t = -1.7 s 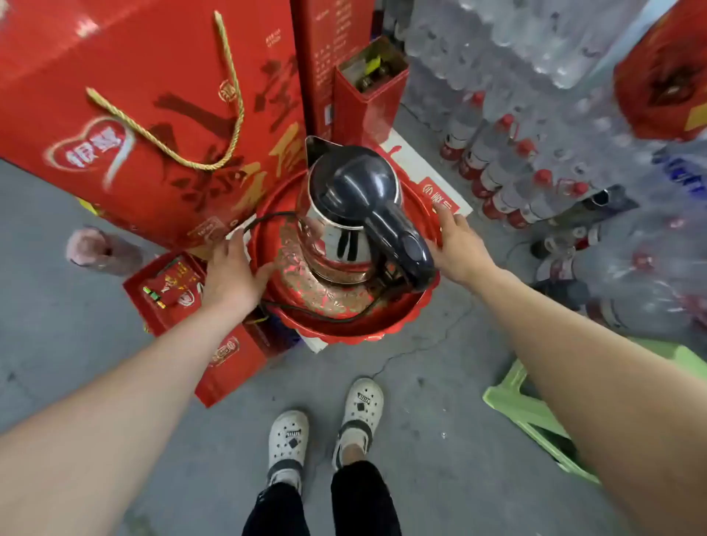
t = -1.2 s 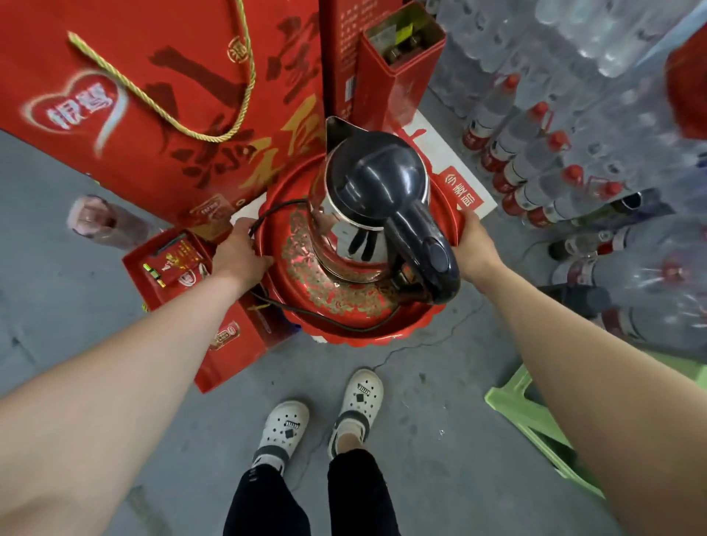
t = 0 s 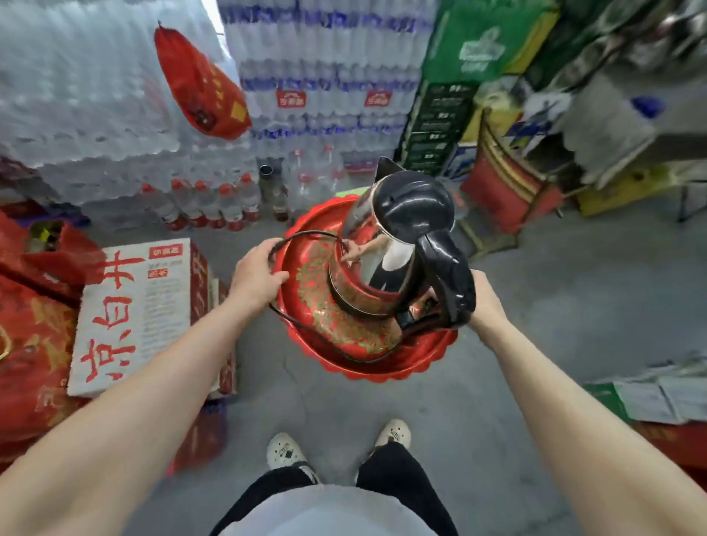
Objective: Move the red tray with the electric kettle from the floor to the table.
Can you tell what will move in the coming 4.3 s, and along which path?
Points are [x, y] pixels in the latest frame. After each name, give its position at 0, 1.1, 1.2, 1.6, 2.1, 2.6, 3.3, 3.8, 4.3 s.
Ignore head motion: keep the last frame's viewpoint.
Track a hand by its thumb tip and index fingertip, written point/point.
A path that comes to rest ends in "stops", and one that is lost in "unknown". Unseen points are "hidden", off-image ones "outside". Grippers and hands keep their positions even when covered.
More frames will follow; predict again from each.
red round tray with scalloped rim: [365, 290] [671, 220] [685, 206] outside outside outside [691, 88] [684, 90] [679, 95]
steel electric kettle with black handle: [389, 245] outside outside outside outside outside outside [704, 74] [698, 79]
black kettle base with cord: [359, 306] [672, 220] [688, 206] outside outside outside hidden hidden hidden
left hand: [287, 278]/[283, 243] [618, 173]/[624, 155] [640, 159]/[645, 143] [702, 127]/[705, 113] outside outside [675, 58]/[676, 53] [668, 63]/[671, 58] [665, 70]/[666, 64]
right hand: [432, 290]/[451, 285] outside outside outside outside outside outside outside outside

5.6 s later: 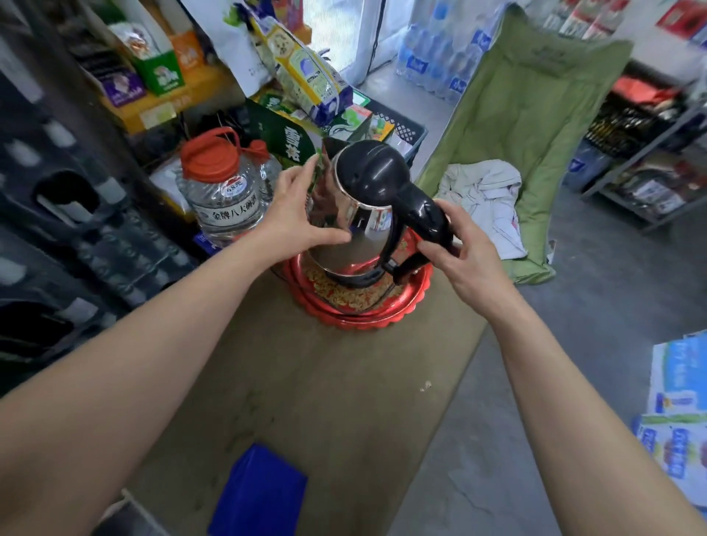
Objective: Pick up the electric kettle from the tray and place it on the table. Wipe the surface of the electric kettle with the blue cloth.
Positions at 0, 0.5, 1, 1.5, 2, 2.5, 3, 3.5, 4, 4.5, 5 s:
steel electric kettle with black handle: [359, 212] [300, 399] [321, 443] [329, 423] [320, 434] [321, 438] [279, 464] outside hidden hidden hidden
blue cloth: [260, 494] [260, 494] [260, 494] [257, 520] outside outside [391, 524] [279, 533] hidden hidden hidden
left hand: [350, 238]/[315, 157] [282, 451]/[262, 334] [288, 489]/[278, 393] [259, 504]/[255, 451] outside/[275, 510] outside/[407, 488] outside/[289, 492] outside unknown
right hand: [420, 251]/[419, 211] [373, 467]/[369, 420] [394, 503]/[398, 454] [391, 489]/[399, 440] [295, 535]/[318, 513] outside [389, 510]/[410, 488] [335, 489]/[362, 406] unknown

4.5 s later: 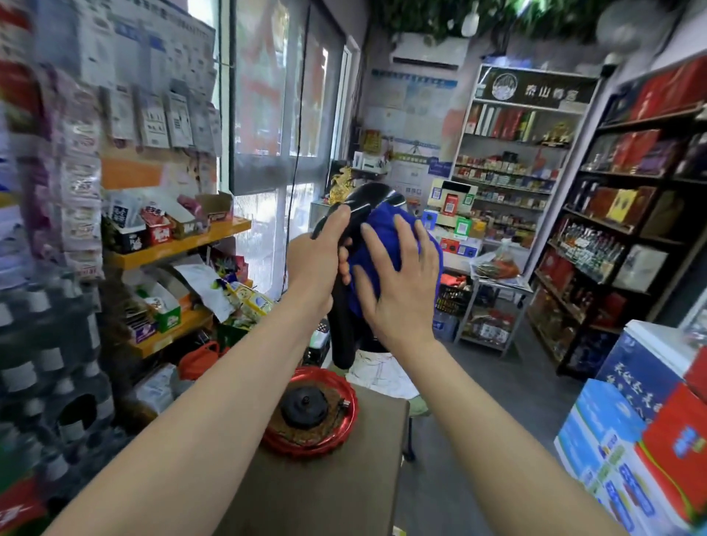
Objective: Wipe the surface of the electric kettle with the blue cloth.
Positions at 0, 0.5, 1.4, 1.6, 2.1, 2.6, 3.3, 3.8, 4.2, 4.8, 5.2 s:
steel electric kettle with black handle: [376, 271] [357, 290] [348, 309] [344, 326] [354, 359] [330, 374] [350, 386] [349, 367] [346, 370] [320, 355] [324, 374]
blue cloth: [392, 252] [371, 292] [366, 280] [336, 315] [360, 321] [353, 357] [361, 349] [379, 349] [347, 345] [362, 370] [371, 351]
left hand: [348, 208]/[353, 242] [306, 232]/[316, 261] [277, 260]/[289, 283] [275, 277]/[286, 297] [299, 299]/[309, 325] [271, 331]/[282, 348] [289, 333]/[298, 359] [279, 318]/[290, 340] [293, 319]/[303, 341] [343, 300]/[344, 321] [377, 304]/[379, 318]
right hand: [363, 261]/[369, 225] [376, 277]/[375, 245] [373, 255]/[368, 234] [332, 311]/[321, 283] [375, 287]/[369, 272] [372, 340]/[364, 322] [376, 318]/[365, 311] [397, 323]/[378, 320] [357, 316]/[352, 303] [371, 330]/[378, 304] [376, 311]/[382, 290]

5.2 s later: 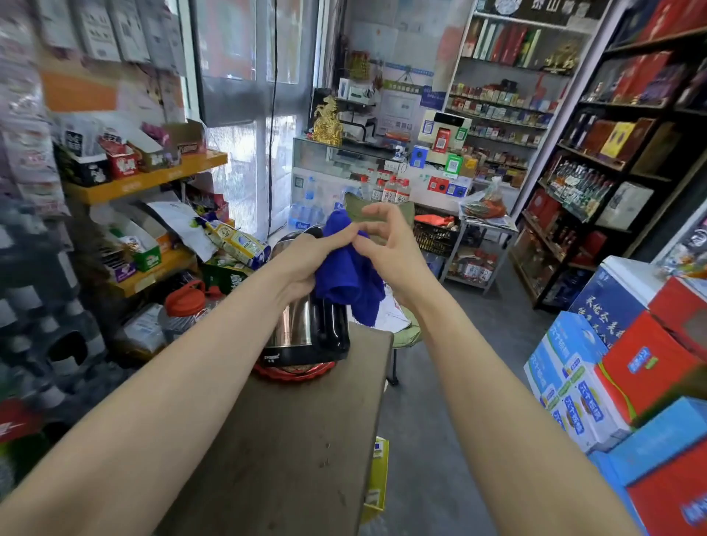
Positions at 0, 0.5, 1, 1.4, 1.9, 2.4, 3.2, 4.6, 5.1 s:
steel electric kettle with black handle: [306, 301] [323, 295] [352, 311] [354, 290] [343, 257] [324, 251] [325, 258] [318, 246] [331, 225]
blue cloth: [348, 269] [356, 286] [346, 320] [328, 275] [332, 257] [316, 238] [322, 231] [317, 225] [321, 252]
left hand: [357, 228]/[360, 243] [359, 256]/[372, 262] [342, 291]/[339, 303] [360, 289]/[335, 252] [367, 258]/[344, 213] [342, 224]/[313, 190] [336, 215]/[311, 183] [326, 207]/[305, 173] [360, 261]/[344, 211]
right hand: [356, 235]/[363, 213] [380, 228]/[356, 256] [359, 270]/[368, 279] [372, 226]/[378, 254] [385, 197]/[376, 227] [381, 193]/[378, 228] [374, 191]/[377, 224] [364, 199]/[373, 190] [394, 185]/[401, 180]

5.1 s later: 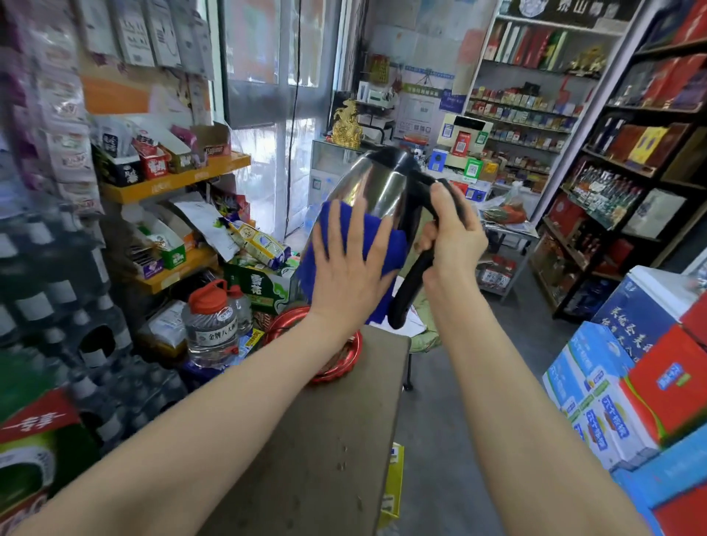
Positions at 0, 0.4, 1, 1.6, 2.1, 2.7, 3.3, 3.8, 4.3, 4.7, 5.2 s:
steel electric kettle with black handle: [365, 230] [370, 238] [410, 243] [405, 252] [397, 242] [380, 258] [371, 252] [392, 245] [378, 258] [356, 298] [343, 363]
blue cloth: [353, 256] [377, 226] [409, 213] [357, 259] [380, 227] [387, 219] [376, 222] [373, 226] [395, 207] [328, 286] [324, 371]
left hand: [392, 267]/[378, 216] [420, 252]/[419, 199] [431, 190]/[399, 158] [360, 220]/[347, 231] [397, 197]/[372, 185] [421, 201]/[406, 177] [417, 217]/[400, 181] [373, 197]/[338, 196] [406, 184]/[378, 161] [321, 241]/[316, 261] [320, 351]/[305, 341]
right hand: [431, 191]/[437, 186] [457, 201]/[452, 203] [507, 209]/[484, 218] [492, 210]/[482, 228] [484, 200]/[472, 219] [454, 203]/[448, 220] [454, 196]/[448, 214] [471, 199]/[463, 216] [446, 196]/[441, 206] [409, 248]/[409, 246] [360, 344]/[370, 334]

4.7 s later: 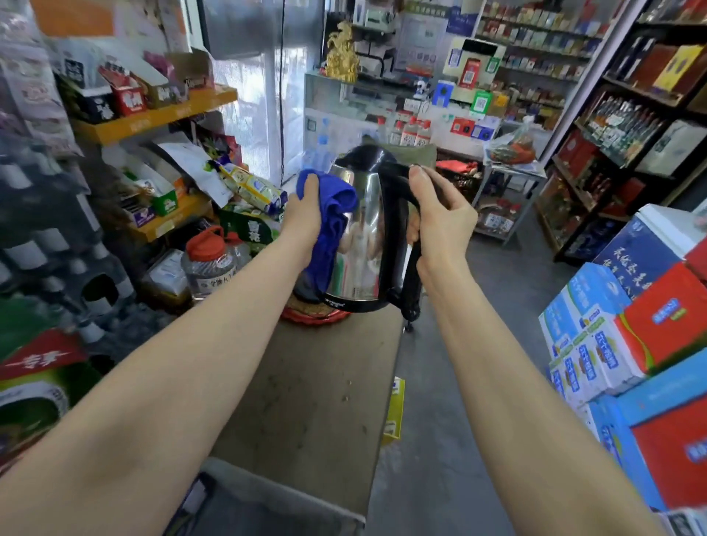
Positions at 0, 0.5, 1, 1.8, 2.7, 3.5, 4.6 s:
steel electric kettle with black handle: [356, 230] [345, 300] [338, 345] [346, 356] [363, 313] [369, 288] [368, 309]
blue cloth: [326, 221] [326, 309] [309, 354] [389, 366] [379, 281] [382, 248] [397, 291]
left hand: [316, 169]/[312, 195] [321, 290]/[305, 280] [314, 342]/[302, 328] [354, 347]/[345, 349] [340, 275]/[338, 298] [317, 248]/[327, 272] [369, 306]/[354, 300]
right hand: [413, 172]/[414, 171] [362, 281]/[372, 270] [351, 353]/[361, 341] [393, 353]/[404, 339] [377, 292]/[380, 265] [378, 253]/[375, 237] [405, 282]/[402, 270]

